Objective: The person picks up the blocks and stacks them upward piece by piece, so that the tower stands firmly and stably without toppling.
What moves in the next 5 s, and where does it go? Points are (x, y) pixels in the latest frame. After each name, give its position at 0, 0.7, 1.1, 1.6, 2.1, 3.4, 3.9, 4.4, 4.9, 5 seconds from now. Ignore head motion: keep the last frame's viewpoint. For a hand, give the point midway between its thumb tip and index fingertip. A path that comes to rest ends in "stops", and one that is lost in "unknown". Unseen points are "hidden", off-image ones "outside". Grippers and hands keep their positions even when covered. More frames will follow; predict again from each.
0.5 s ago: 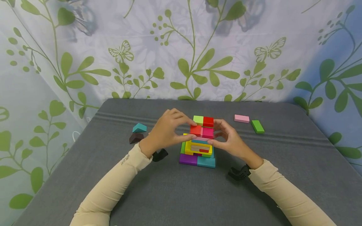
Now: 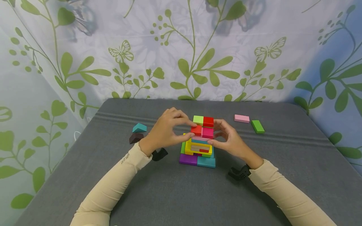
small pink square block: hidden hidden hidden (154, 135) (154, 135) (174, 118) (196, 120) (208, 128) stops
left hand: (196, 131) (197, 130) (194, 125) (173, 124) (157, 132) (178, 121) (201, 122) (211, 129) stops

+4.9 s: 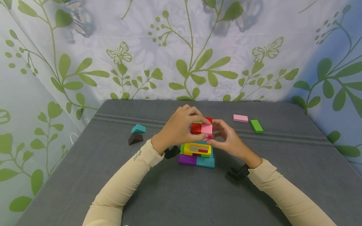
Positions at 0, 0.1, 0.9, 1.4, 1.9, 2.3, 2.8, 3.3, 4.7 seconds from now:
light pink rectangular block: (240, 118) (240, 118) (240, 118) (240, 118) (240, 118) (241, 118) (239, 119) (230, 113) (203, 118)
left hand: (210, 130) (210, 130) (194, 125) (196, 126) (198, 135) stops
right hand: (210, 132) (209, 132) (214, 127) (223, 119) (244, 120) (249, 120) (247, 121) (238, 115) (213, 120)

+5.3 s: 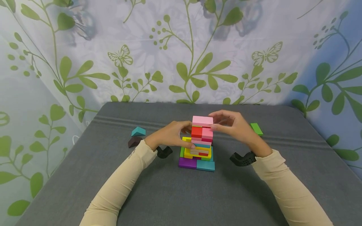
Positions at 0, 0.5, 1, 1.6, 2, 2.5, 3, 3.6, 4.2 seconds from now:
green rectangular block: (257, 129) (257, 129) (255, 131) (249, 135) (238, 134) (225, 121) (204, 128) stops
left hand: (198, 137) (198, 138) (198, 138) (198, 140) (198, 140) (198, 139) (198, 137) (200, 130) (200, 123)
right hand: (214, 123) (244, 125) (261, 131) (257, 134) (245, 134) (234, 125) (213, 134) (213, 133) (214, 125)

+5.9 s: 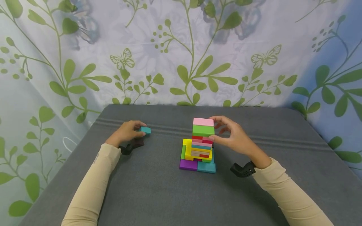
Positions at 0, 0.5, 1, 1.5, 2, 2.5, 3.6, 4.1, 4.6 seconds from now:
teal triangular block: (145, 131) (174, 114) (202, 116) stops
dark brown triangular block: (137, 143) (137, 143) (137, 143) (137, 143) (137, 143) hidden (141, 140) (164, 126) (191, 122)
left hand: (148, 130) (175, 115) (202, 116) (208, 118) (209, 118) (182, 118) (143, 142) (166, 127) (190, 124)

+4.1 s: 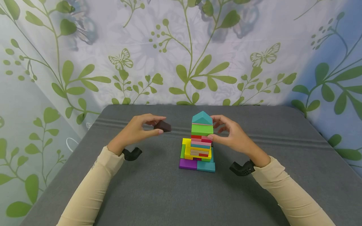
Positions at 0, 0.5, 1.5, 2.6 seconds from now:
dark brown triangular block: (162, 126) (189, 122) (201, 125) (202, 125)
left hand: (165, 127) (189, 123) (202, 123) (200, 123)

